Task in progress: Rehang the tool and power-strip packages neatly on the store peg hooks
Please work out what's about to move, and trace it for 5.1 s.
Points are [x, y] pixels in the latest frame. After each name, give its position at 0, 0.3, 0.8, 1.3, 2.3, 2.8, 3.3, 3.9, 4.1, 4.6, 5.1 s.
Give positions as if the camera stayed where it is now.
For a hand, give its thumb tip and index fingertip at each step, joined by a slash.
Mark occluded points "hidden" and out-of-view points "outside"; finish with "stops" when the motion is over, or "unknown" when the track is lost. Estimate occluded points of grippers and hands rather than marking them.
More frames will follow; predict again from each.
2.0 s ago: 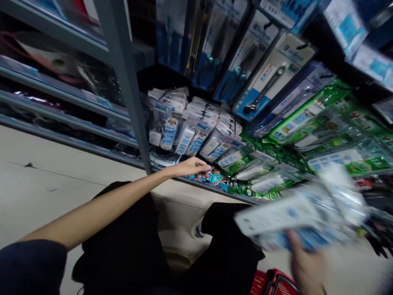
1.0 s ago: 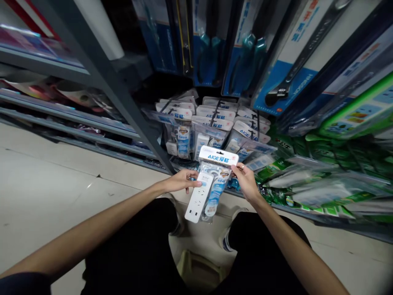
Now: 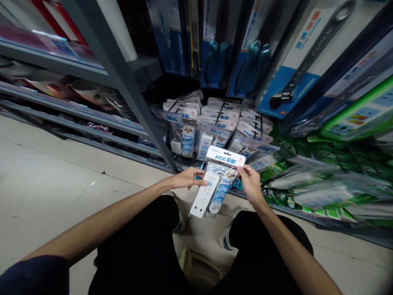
white power strip in AIGE bag: [217, 182] [214, 186] [216, 183] [216, 182] [235, 165] [247, 159] stops
left hand: [209, 184]/[210, 181] [209, 186]/[209, 184] [210, 185]/[210, 183] [209, 186]/[209, 183] [230, 144]/[227, 142] [238, 142]/[235, 141] [238, 139]/[234, 140] [237, 141]/[234, 142] stops
right hand: [238, 166]/[236, 168] [235, 168]/[234, 170] [237, 167]/[236, 168] [237, 167]/[235, 169] [256, 157]/[253, 158] [268, 153]/[264, 155] [266, 153]/[262, 154] stops

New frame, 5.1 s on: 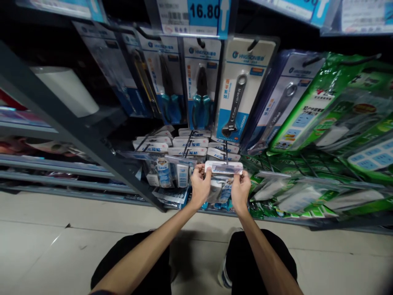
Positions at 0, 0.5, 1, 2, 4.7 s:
white power strip in AIGE bag: [221, 180] [223, 176] [220, 181] [221, 180] [174, 222]
left hand: [209, 167]/[207, 167] [209, 159]/[207, 159] [213, 177]/[210, 169] [209, 187]/[208, 177] [243, 211]/[245, 215]
right hand: [236, 171]/[234, 172] [237, 167]/[236, 164] [241, 178]/[239, 174] [227, 181]/[228, 174] unknown

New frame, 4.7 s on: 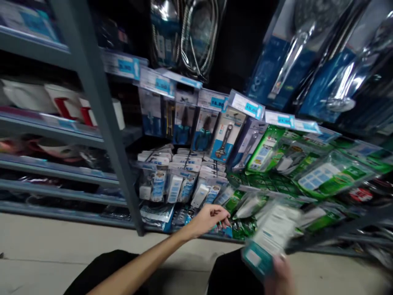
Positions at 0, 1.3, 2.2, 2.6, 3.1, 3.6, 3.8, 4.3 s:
adjustable wrench in white and teal pack: hidden [220, 188] [223, 166] [233, 188] [225, 158] [230, 143] [229, 142] [230, 159]
left hand: [229, 212]/[230, 219] [210, 194]/[210, 193] [207, 190]/[206, 192] [210, 202]/[211, 203] [207, 186]/[208, 186] [205, 185]/[207, 171] [204, 185]/[207, 172] [207, 187]/[210, 177]

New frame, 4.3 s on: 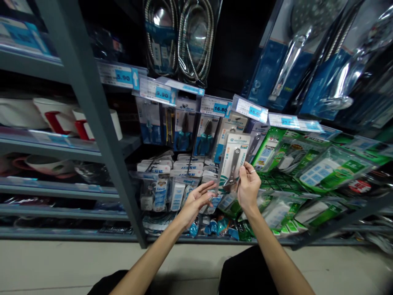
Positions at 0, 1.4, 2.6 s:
adjustable wrench in white and teal pack: [233, 162] [228, 140] [234, 145]
left hand: [212, 192]/[213, 181] [212, 194]/[215, 190] [235, 106]/[235, 122]
right hand: [241, 163]/[240, 160] [237, 148]/[238, 146] [256, 119]/[252, 128]

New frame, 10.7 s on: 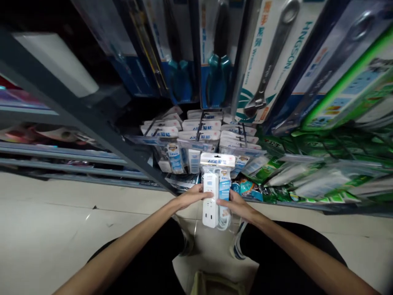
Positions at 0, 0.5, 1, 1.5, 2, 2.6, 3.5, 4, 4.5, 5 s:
white power strip in AIGE bag: [217, 191] [214, 197] [211, 200] [211, 201] [214, 202] [215, 201] [212, 202] [216, 187] [215, 203] [227, 188]
left hand: [213, 195]/[215, 191] [213, 199]/[210, 195] [208, 199]/[206, 195] [205, 199]/[204, 194] [205, 197]/[205, 194] [208, 205]/[208, 196] [207, 208]/[206, 198] [203, 195]/[203, 184] [203, 184]/[206, 179] [215, 176]/[215, 178]
right hand: [216, 202]/[215, 191] [213, 207]/[211, 198] [212, 193]/[210, 191] [209, 195]/[207, 189] [212, 192]/[208, 190] [209, 197]/[207, 188] [217, 183]/[214, 179] [217, 185]/[216, 180] [220, 184]/[218, 182] [237, 172]/[239, 167]

